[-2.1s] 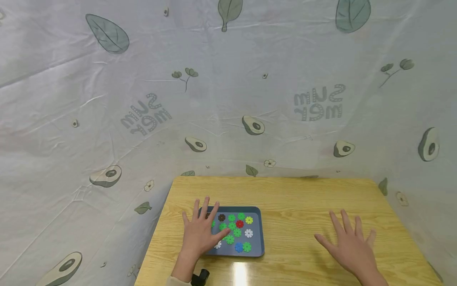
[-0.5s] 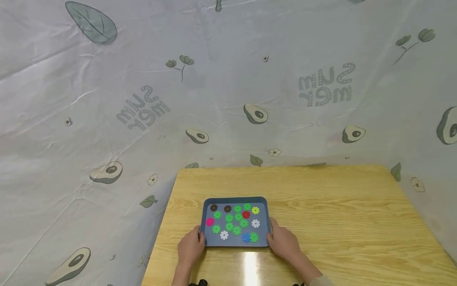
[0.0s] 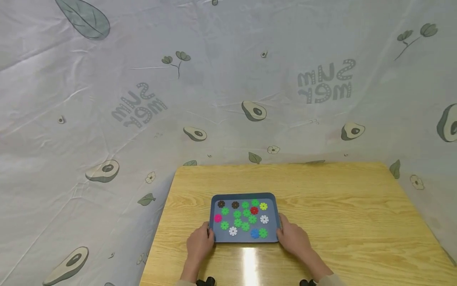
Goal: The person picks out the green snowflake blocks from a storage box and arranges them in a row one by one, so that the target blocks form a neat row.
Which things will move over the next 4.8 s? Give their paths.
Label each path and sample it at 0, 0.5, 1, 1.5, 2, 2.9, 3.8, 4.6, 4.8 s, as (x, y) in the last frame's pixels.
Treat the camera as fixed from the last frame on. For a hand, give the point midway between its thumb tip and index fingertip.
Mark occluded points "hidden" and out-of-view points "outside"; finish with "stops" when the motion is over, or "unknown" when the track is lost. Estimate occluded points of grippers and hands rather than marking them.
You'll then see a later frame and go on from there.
green snowflake block: (263, 233) (263, 233) (266, 228) (277, 202) (288, 200) (289, 204) stops
green snowflake block: (246, 226) (246, 226) (246, 226) (246, 226) (246, 226) (246, 226) (246, 222) (292, 197) (296, 200)
right hand: (283, 221) (277, 220) (270, 232) (283, 203) (294, 201) (250, 224) (249, 227) (297, 194) (301, 197)

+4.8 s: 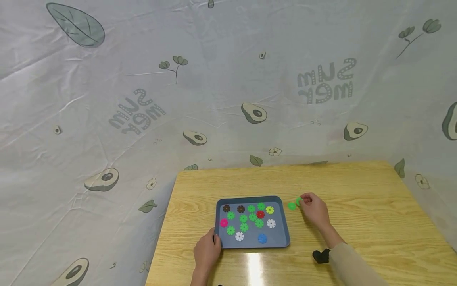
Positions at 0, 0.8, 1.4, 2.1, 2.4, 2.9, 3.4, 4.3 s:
green snowflake block: (259, 224) (259, 224) (259, 224) (259, 222) (259, 222) (260, 222) (285, 196) (309, 202)
right hand: (304, 199) (303, 202) (265, 217) (263, 222) (263, 222) (262, 221) (288, 195) (313, 202)

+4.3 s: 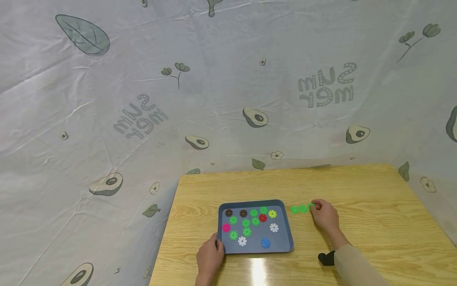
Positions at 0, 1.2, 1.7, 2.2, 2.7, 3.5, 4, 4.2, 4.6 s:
green snowflake block: (256, 222) (256, 222) (256, 222) (256, 222) (255, 221) (256, 221) (259, 212) (268, 208) (298, 199)
right hand: (316, 205) (282, 208) (262, 218) (258, 221) (259, 221) (259, 220) (263, 213) (269, 207) (301, 198)

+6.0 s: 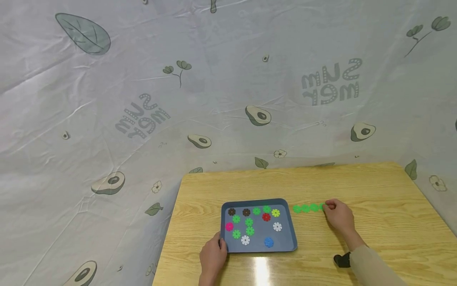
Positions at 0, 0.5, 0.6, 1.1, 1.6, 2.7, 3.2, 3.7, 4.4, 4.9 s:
green snowflake block: (250, 231) (250, 231) (250, 231) (250, 231) (250, 231) (252, 228) (261, 214) (283, 201) (324, 200) (332, 203)
right hand: (328, 205) (312, 204) (305, 204) (271, 212) (253, 228) (254, 229) (262, 214) (286, 200) (327, 198) (336, 202)

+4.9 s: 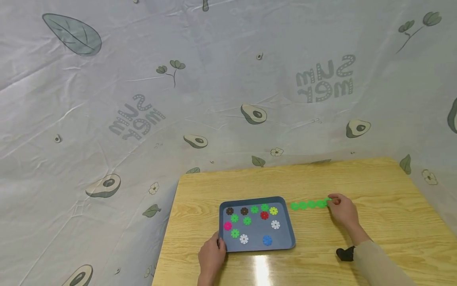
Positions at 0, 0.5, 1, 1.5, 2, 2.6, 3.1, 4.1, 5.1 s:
green snowflake block: (247, 221) (247, 221) (247, 221) (247, 221) (247, 221) (247, 221) (247, 220) (247, 218) (267, 198)
right hand: (332, 199) (334, 200) (332, 200) (311, 195) (274, 203) (254, 213) (251, 218) (250, 219) (271, 198)

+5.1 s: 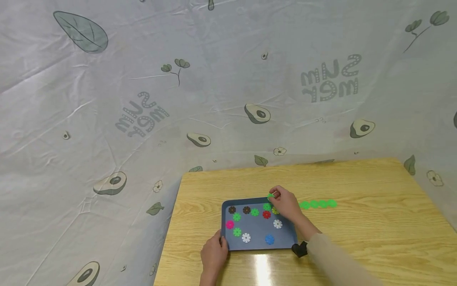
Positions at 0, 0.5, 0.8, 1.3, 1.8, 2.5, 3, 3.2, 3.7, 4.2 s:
green snowflake block: (271, 196) (305, 188) (326, 191) (343, 200) (342, 201) stops
right hand: (274, 195) (308, 188) (328, 191) (347, 198) (347, 200) (346, 198) (315, 192) (300, 190) (271, 196) (260, 207)

